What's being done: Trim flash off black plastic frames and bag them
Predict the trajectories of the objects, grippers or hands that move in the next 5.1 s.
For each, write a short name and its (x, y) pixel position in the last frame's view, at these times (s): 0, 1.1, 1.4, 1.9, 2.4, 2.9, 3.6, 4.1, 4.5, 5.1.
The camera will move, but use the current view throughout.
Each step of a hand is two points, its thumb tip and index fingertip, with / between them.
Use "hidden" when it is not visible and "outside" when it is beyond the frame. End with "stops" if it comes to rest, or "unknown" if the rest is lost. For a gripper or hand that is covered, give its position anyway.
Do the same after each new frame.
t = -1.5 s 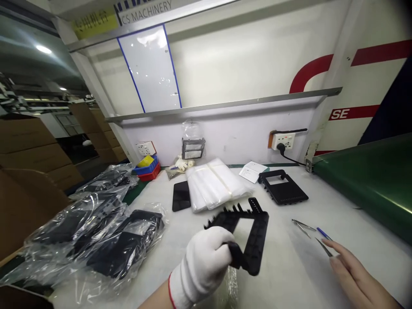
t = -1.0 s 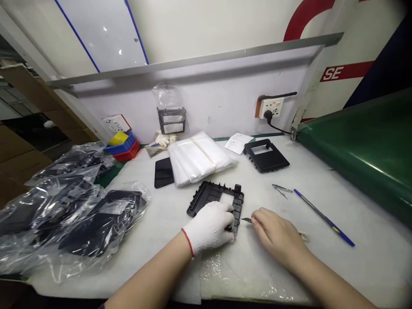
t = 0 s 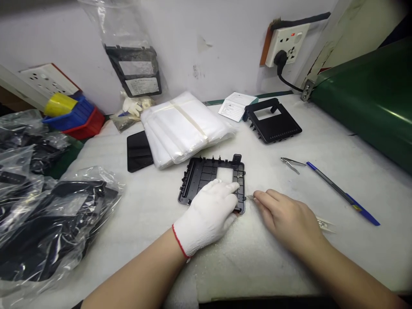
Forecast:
white-handled trimming knife: (287, 212) (286, 211) (288, 211) (288, 211) (286, 211) (289, 212) (288, 209) (277, 206) (286, 206) (288, 204)
left hand: (236, 212)/(235, 207) (237, 211)/(236, 206) (237, 211)/(237, 206) (236, 210)/(235, 206) (236, 210)/(236, 206) (237, 210)/(235, 206) (236, 210)/(235, 207) (237, 212)/(246, 208) (237, 211)/(242, 210) (236, 210)/(242, 210)
right hand: (259, 201)/(256, 201) (259, 199)/(255, 200) (259, 200)/(257, 201) (259, 201)/(255, 201) (260, 202)/(255, 202) (259, 200)/(256, 199) (262, 202)/(256, 202) (266, 202)/(260, 198) (264, 205)/(266, 214) (261, 203)/(264, 210)

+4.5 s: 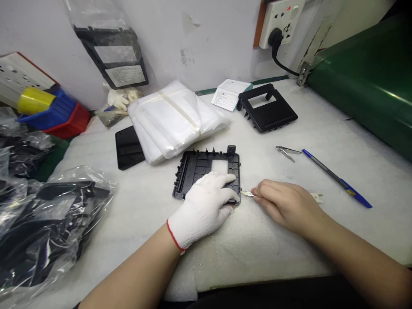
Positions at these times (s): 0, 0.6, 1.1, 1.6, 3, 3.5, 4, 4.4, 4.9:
black plastic frame: (207, 174) (207, 175) (208, 174) (208, 174) hidden hidden hidden (198, 181) (201, 179)
white-handled trimming knife: (280, 196) (282, 194) (280, 194) (280, 195) hidden hidden hidden (305, 185) (303, 179)
right hand: (258, 196)/(260, 204) (255, 194)/(259, 200) (258, 189)/(258, 194) (256, 190)/(256, 195) unknown

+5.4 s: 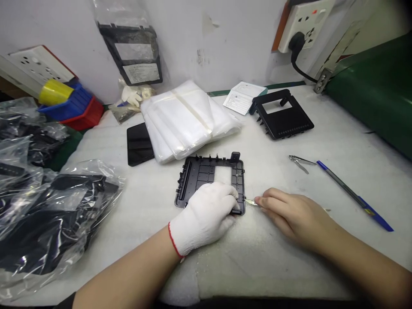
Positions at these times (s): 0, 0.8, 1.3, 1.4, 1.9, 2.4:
right hand: (266, 206)/(261, 210) (263, 202)/(258, 197) (263, 208)/(258, 209) (263, 207)/(260, 210) (261, 204)/(261, 209) (261, 205)/(267, 214)

